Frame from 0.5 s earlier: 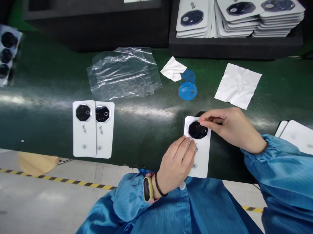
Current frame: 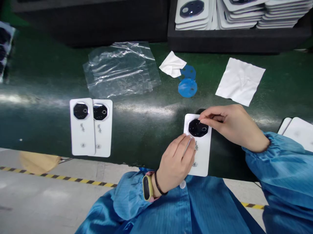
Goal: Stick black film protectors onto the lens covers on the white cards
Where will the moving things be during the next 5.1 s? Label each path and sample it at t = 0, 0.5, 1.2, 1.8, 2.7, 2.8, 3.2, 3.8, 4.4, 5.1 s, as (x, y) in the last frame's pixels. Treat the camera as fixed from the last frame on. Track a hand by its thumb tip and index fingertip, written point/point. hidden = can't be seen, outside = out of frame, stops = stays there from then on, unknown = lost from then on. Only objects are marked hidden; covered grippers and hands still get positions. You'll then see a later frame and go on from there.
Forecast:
black octagonal film protector: (198, 128) (198, 127) (198, 127) (198, 124) (197, 122) (197, 122) (197, 123) (202, 129) (204, 161) (206, 158)
white card with lens cover: (197, 145) (197, 145) (197, 145) (197, 145) (197, 145) (197, 145) (197, 145) (200, 146) (198, 167) (204, 181)
left hand: (194, 149)/(194, 140) (194, 148)/(196, 138) (193, 148)/(195, 138) (191, 146)/(195, 136) (190, 144)/(194, 136) (190, 143)/(194, 136) (189, 145)/(195, 136) (196, 147)/(192, 125) (194, 156)/(211, 151) (205, 143)/(209, 140)
right hand: (200, 117)/(197, 123) (201, 118)/(198, 123) (202, 116)/(198, 121) (208, 117)/(195, 120) (206, 116)/(195, 118) (206, 116)/(195, 118) (208, 118)/(196, 120) (215, 122)/(213, 118) (215, 156)/(211, 157) (233, 156)/(211, 143)

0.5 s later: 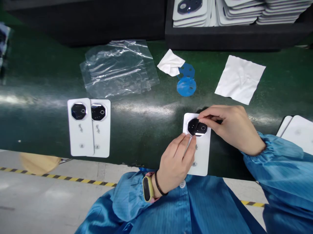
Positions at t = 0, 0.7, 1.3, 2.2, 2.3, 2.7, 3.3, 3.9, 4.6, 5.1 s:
black octagonal film protector: (197, 127) (197, 126) (197, 123) (196, 121) (196, 122) (196, 123) (201, 128) (202, 162) (204, 159) (200, 146)
white card with lens cover: (197, 144) (197, 144) (197, 144) (197, 144) (197, 144) (197, 144) (199, 146) (197, 167) (203, 182) (200, 166)
left hand: (193, 148)/(195, 138) (192, 148)/(194, 137) (190, 145)/(194, 135) (189, 143)/(194, 136) (189, 143)/(194, 136) (188, 144)/(194, 136) (195, 147)/(190, 125) (192, 157)/(209, 152) (203, 143)/(208, 140) (195, 130)/(201, 136)
right hand: (201, 117)/(197, 122) (201, 115)/(197, 120) (208, 116)/(194, 119) (205, 115)/(194, 118) (205, 115)/(194, 117) (207, 117)/(195, 119) (214, 122)/(212, 117) (214, 156)/(210, 157) (232, 156)/(209, 143) (212, 153)/(206, 136)

